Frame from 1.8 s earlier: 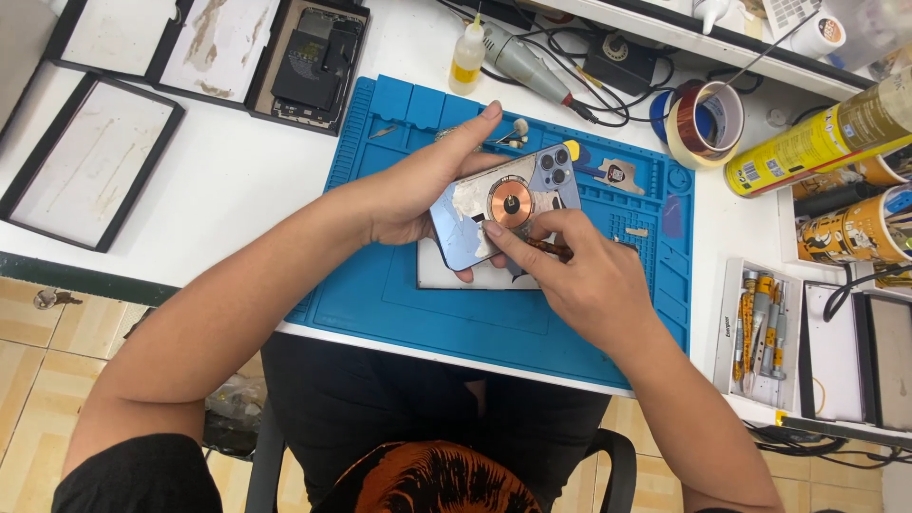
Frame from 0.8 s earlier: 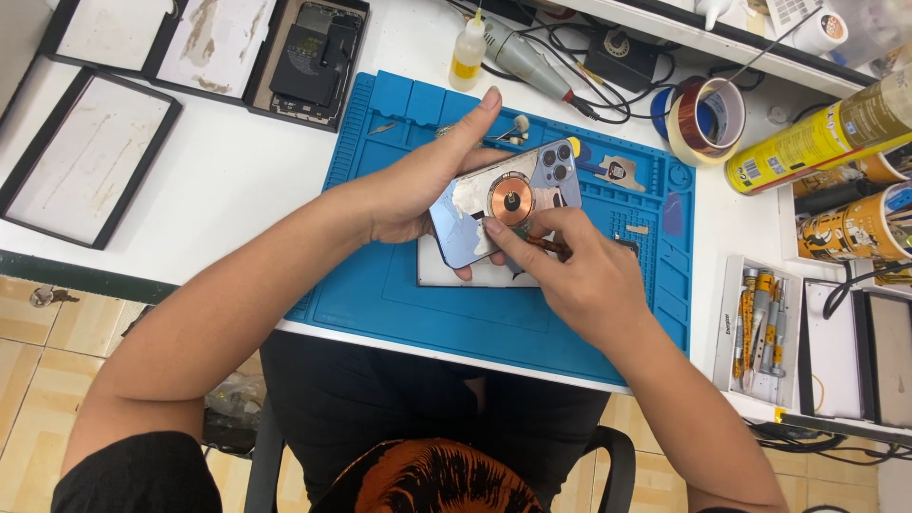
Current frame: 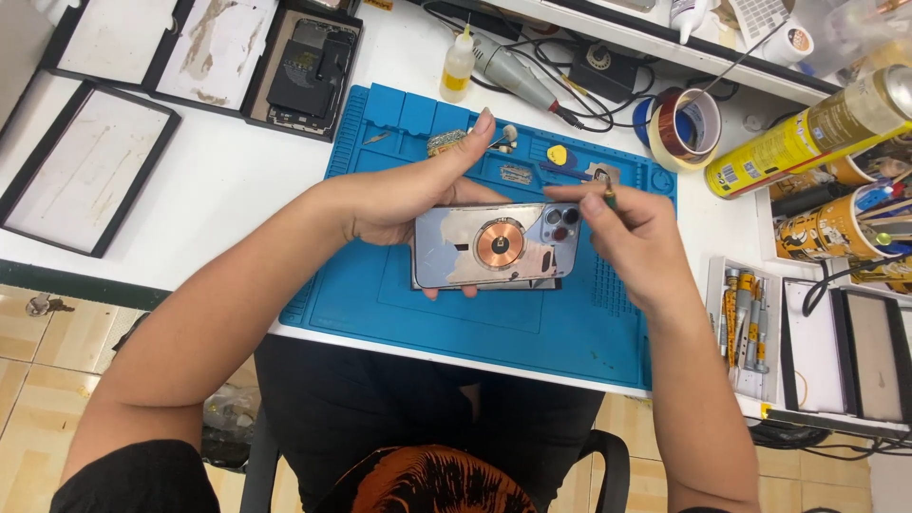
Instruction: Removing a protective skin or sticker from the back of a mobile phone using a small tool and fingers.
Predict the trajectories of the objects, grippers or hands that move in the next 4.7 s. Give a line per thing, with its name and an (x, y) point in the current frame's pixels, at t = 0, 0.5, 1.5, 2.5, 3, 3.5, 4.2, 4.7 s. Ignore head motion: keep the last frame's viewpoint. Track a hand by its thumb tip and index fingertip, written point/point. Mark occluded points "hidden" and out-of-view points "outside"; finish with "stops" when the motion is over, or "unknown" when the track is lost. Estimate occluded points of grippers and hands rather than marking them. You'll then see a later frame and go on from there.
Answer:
blue phone with exposed copper coil: (496, 244) (517, 158) (486, 215) (489, 220) (487, 223) stops
small orange-handled pry tool: (610, 197) (624, 184) (576, 209) (567, 210) (565, 216) stops
left hand: (489, 121)/(538, 232) (484, 98)/(506, 62) (459, 91)/(544, 127) (455, 110)/(544, 133) (459, 112)/(545, 139) (460, 112)/(541, 141) (460, 121)/(527, 164) (460, 122)/(526, 170)
right hand: (583, 199)/(555, 193) (576, 194)/(561, 176) (557, 213)/(524, 184) (552, 219)/(517, 181) (561, 223)/(515, 185) (557, 231)/(512, 184) (554, 223)/(509, 187) (554, 222)/(509, 185)

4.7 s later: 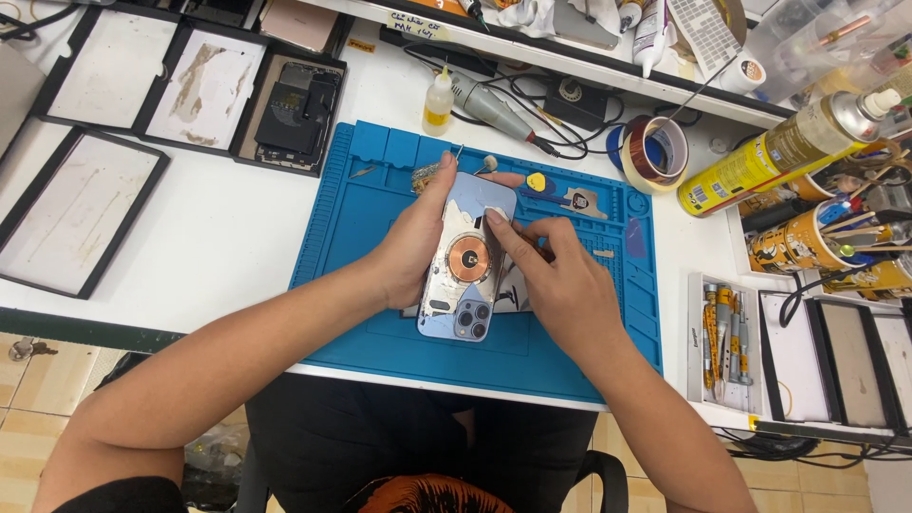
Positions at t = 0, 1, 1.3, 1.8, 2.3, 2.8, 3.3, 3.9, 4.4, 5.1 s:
blue phone with exposed copper coil: (467, 256) (466, 259) (466, 260) (468, 262) (467, 262) (468, 261) (470, 259) (460, 240) (462, 237) (465, 250)
small orange-handled pry tool: (542, 247) (537, 249) (534, 251) (532, 254) (537, 249) (538, 249) (542, 250) (558, 254) (562, 270) (555, 272)
left hand: (443, 160)/(507, 201) (454, 155)/(512, 203) (453, 159)/(513, 197) (463, 154)/(520, 208) (460, 157)/(522, 199) (463, 157)/(523, 198) (474, 150)/(512, 202) (450, 137)/(516, 172) (448, 135)/(514, 168) (456, 145)/(528, 180)
right hand: (537, 249)/(491, 216) (534, 258)/(490, 225) (534, 262)/(489, 227) (530, 262)/(486, 228) (538, 258)/(490, 226) (531, 259)/(487, 226) (538, 256)/(493, 228) (563, 263)/(526, 236) (546, 278)/(524, 257) (529, 282)/(564, 288)

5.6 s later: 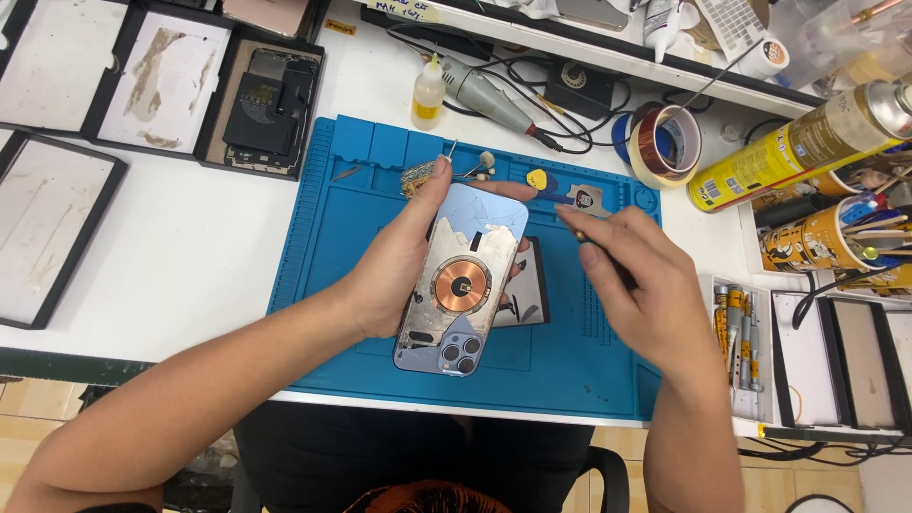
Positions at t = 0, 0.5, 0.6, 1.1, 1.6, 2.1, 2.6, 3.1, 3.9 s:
small orange-handled pry tool: (601, 254) (568, 267) (566, 266) (560, 269) (560, 268) (553, 300) (538, 286) (555, 283) (557, 264)
left hand: (445, 159)/(531, 194) (446, 165)/(531, 198) (448, 167)/(531, 200) (454, 173)/(535, 208) (458, 173)/(529, 212) (434, 152)/(516, 180) (441, 158)/(524, 189) (442, 164)/(525, 194) (444, 176)/(525, 201)
right hand: (585, 251)/(566, 209) (552, 271)/(513, 237) (550, 273)/(513, 236) (542, 275)/(509, 237) (545, 273)/(504, 242) (532, 309)/(504, 272) (515, 291)/(522, 294) (527, 299)/(514, 257) (538, 270)/(507, 237)

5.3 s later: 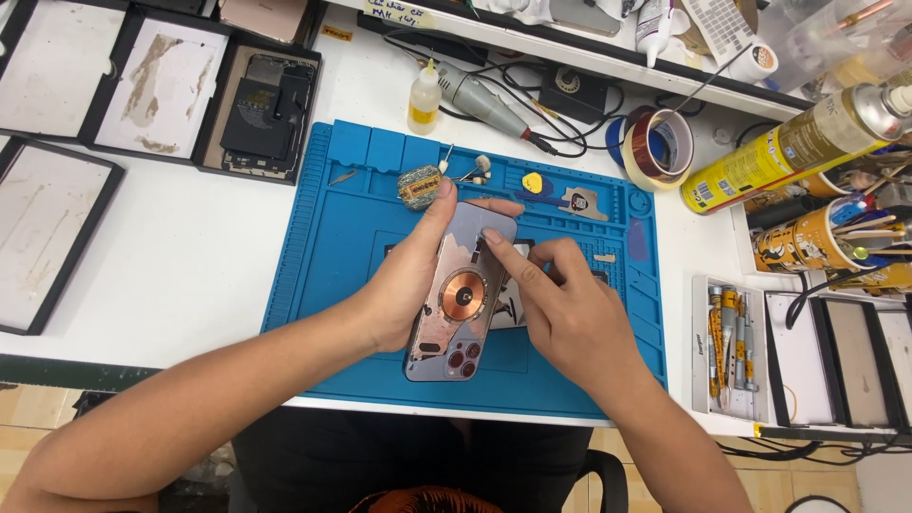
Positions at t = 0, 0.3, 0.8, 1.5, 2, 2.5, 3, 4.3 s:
blue phone with exposed copper coil: (460, 291) (440, 249) (450, 209) (443, 212) (449, 247) (445, 252) (455, 253) (462, 265)
small orange-handled pry tool: (549, 271) (542, 275) (534, 282) hidden hidden hidden (554, 231) (560, 231)
left hand: (448, 181)/(524, 213) (411, 137)/(488, 161) (420, 101)/(500, 144) (407, 99)/(488, 134) (413, 138)/(496, 163) (410, 138)/(502, 168) (430, 147)/(507, 163) (444, 152)/(518, 194)
right hand: (525, 277)/(498, 238) (560, 279)/(519, 240) (531, 292)/(513, 255) (521, 284)/(527, 282) (525, 282)/(521, 293) (557, 275)/(518, 262) (535, 230)/(490, 219) (547, 233)/(497, 224)

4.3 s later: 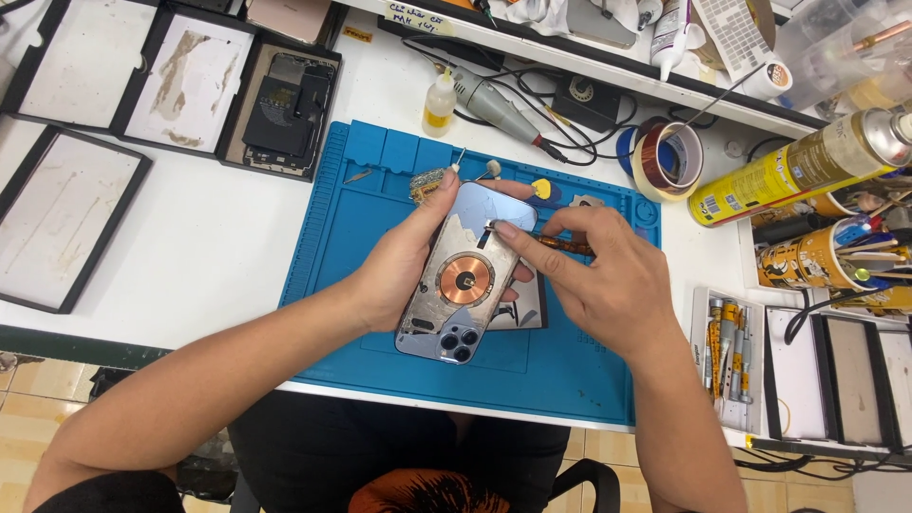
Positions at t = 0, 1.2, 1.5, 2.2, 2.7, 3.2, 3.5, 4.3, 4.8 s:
small orange-handled pry tool: (563, 244) (563, 245) (564, 247) (549, 251) (548, 254) (544, 257) (544, 260) (550, 262) (527, 279)
left hand: (455, 166)/(524, 206) (455, 175)/(530, 196) (464, 179)/(532, 202) (457, 171)/(518, 202) (452, 163)/(518, 195) (456, 169)/(520, 198) (454, 169)/(520, 196) (443, 163)/(515, 186) (415, 182)/(483, 182)
right hand: (551, 244)/(502, 234) (544, 245)/(508, 232) (545, 244)/(506, 237) (537, 250)/(497, 228) (530, 252)/(495, 224) (521, 263)/(493, 229) (526, 260)/(495, 231) (528, 261)/(496, 234) (503, 281)/(481, 246)

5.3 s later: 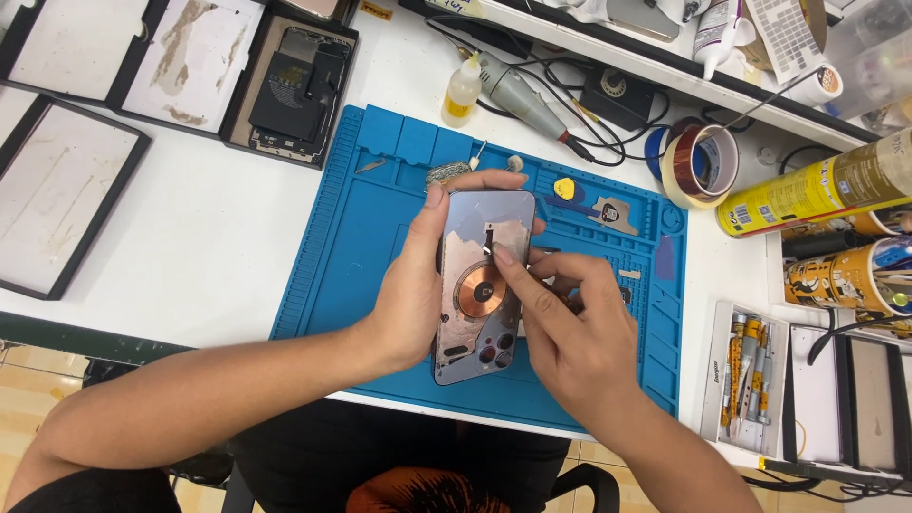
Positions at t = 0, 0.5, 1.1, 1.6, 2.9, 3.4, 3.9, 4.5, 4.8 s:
blue phone with exposed copper coil: (482, 286) (487, 284) (483, 279) (486, 276) (504, 279) (493, 279) (486, 283) (471, 292) (474, 288)
small orange-handled pry tool: (559, 292) hidden hidden hidden hidden hidden (604, 274) (598, 276) (583, 279)
left hand: (441, 187)/(514, 185) (429, 204)/(506, 181) (436, 208)/(505, 179) (438, 215)/(495, 176) (472, 213)/(514, 184) (463, 178)/(545, 183) (475, 179)/(550, 195) (491, 175)/(562, 219) (484, 179)/(567, 207)
right hand: (527, 287)/(509, 256) (520, 291)/(503, 259) (510, 294)/(498, 259) (508, 298)/(499, 256) (512, 295)/(510, 237) (582, 260)/(582, 215) (577, 255)/(544, 237) (577, 257)/(540, 240) (563, 266)/(531, 239)

